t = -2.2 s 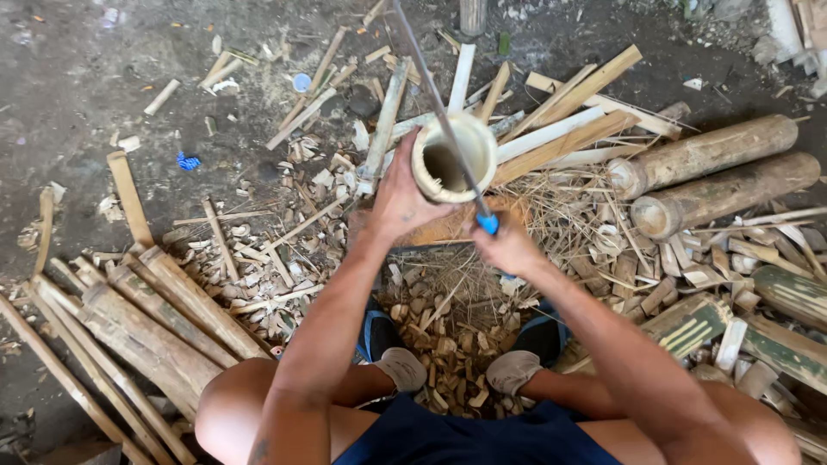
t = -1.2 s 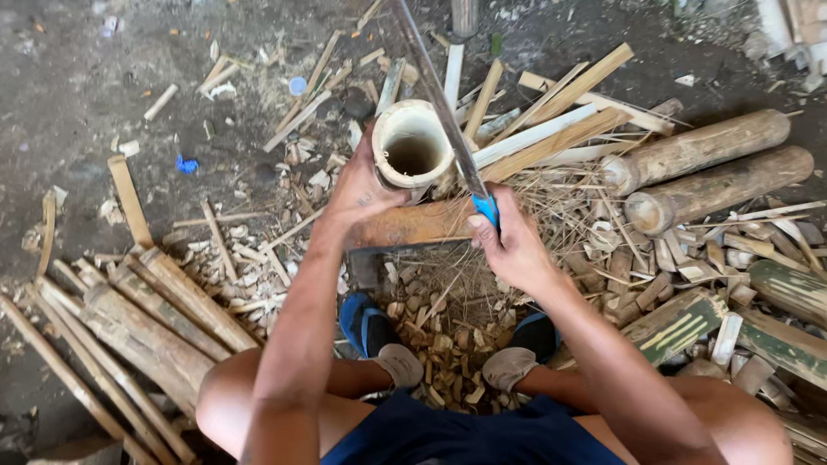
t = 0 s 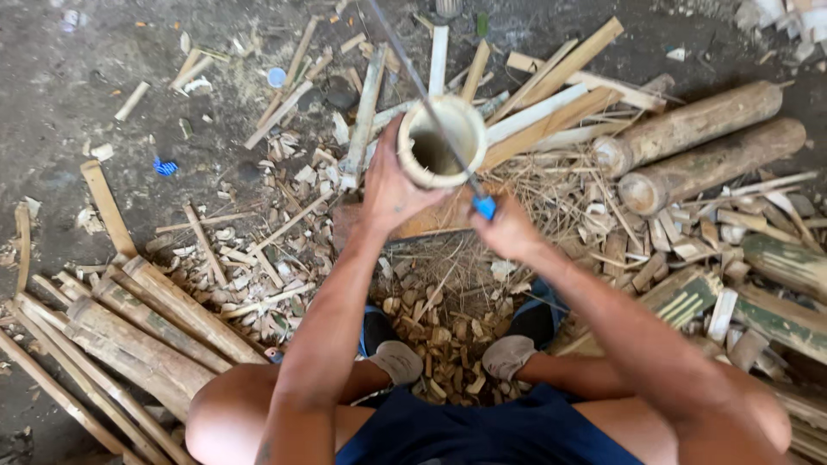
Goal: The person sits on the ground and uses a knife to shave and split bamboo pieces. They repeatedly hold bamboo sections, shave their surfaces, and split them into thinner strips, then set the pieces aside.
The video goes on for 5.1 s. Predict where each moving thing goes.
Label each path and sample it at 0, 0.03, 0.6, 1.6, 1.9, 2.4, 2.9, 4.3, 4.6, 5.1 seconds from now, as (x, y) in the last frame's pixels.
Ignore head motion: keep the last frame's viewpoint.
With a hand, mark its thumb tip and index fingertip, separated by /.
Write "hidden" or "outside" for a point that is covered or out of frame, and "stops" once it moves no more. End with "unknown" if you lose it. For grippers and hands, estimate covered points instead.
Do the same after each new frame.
long knife with blue handle: (441, 132) (449, 120) (439, 132) (416, 131) (443, 107) (409, 132) (450, 131) (437, 124) (507, 78) (458, 123)
hollow bamboo section: (438, 147) (446, 138) (424, 123) (408, 146) (435, 130) (396, 136) (406, 147) (436, 137) (471, 121) (444, 117)
left hand: (452, 191)/(399, 113) (458, 183)/(403, 108) (453, 154)/(370, 119) (407, 193)/(366, 114) (436, 175)/(385, 105) (431, 175)/(350, 126) (402, 203)/(374, 106) (454, 183)/(382, 106) (503, 147)/(448, 75) (469, 157)/(392, 101)
right hand: (468, 207)/(483, 225) (474, 202)/(488, 220) (466, 190)/(475, 178) (443, 214)/(450, 214) (486, 190)/(483, 191) (456, 230)/(462, 202) (482, 232)/(487, 208) (450, 210)/(457, 217) (515, 173)/(513, 176) (473, 200)/(485, 185)

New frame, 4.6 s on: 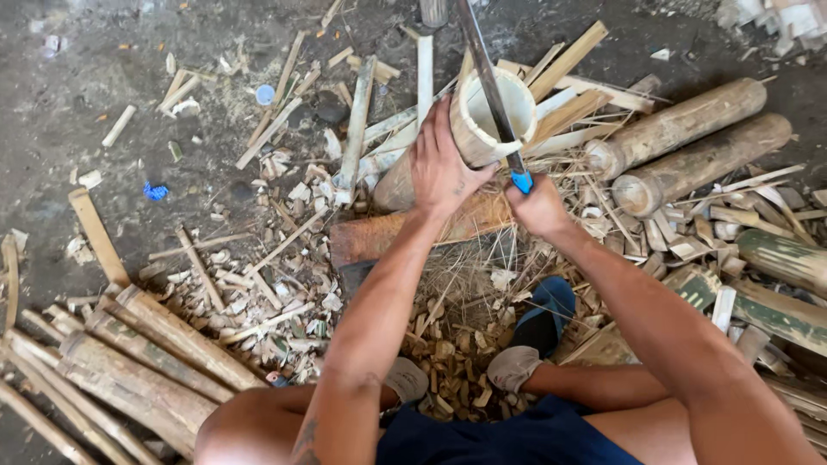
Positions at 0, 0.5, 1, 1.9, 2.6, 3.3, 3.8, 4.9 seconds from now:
long knife with blue handle: (492, 97) (447, 147) (446, 153) (424, 126) (432, 138) (451, 171) (432, 129) (478, 276)
hollow bamboo section: (459, 142) (432, 140) (397, 168) (418, 135) (405, 163) (399, 162) (431, 147) (399, 107)
left hand: (492, 165)/(434, 99) (459, 178)/(379, 128) (399, 222)/(358, 143) (429, 176)/(368, 119) (399, 214)/(361, 131) (416, 214)/(358, 137) (450, 192)/(385, 127) (421, 108)/(320, 41)
right hand: (506, 190)/(504, 191) (465, 221)/(476, 204) (472, 250)/(479, 231) (485, 165)/(491, 161) (475, 234)/(481, 207) (468, 232)/(472, 218) (484, 210)/(483, 219) (422, 145)/(448, 63)

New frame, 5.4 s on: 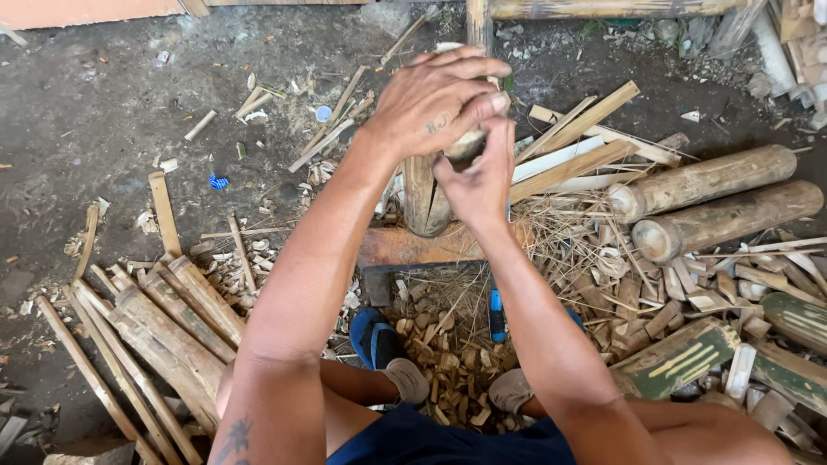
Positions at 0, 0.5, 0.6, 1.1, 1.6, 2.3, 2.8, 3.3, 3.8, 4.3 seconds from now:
hollow bamboo section: (437, 161) (432, 146) (435, 144) (419, 175) (448, 171) (371, 163) (454, 180) (365, 163) (220, 178) (99, 181)
bunch of split bamboo strips: hidden (458, 183) (461, 188) (506, 244) (467, 225) (575, 258) (480, 229) (547, 287) (408, 243) (324, 254)
left hand: (494, 100)/(492, 99) (483, 100)/(491, 92) (488, 98)/(497, 91) (449, 130)/(451, 113) (472, 153)/(458, 146) (351, 71)/(343, 95) (503, 172)/(483, 155) (307, 89)/(328, 103) (163, 139)/(170, 160) (90, 182)/(111, 197)
right hand: (442, 150)/(472, 120) (441, 163)/(468, 153) (451, 177)/(475, 167) (501, 218)/(529, 211) (460, 186)/(494, 164) (626, 201)/(667, 201) (488, 193)/(521, 177) (618, 258)/(645, 256) (491, 161)/(490, 159) (331, 186)/(358, 163)

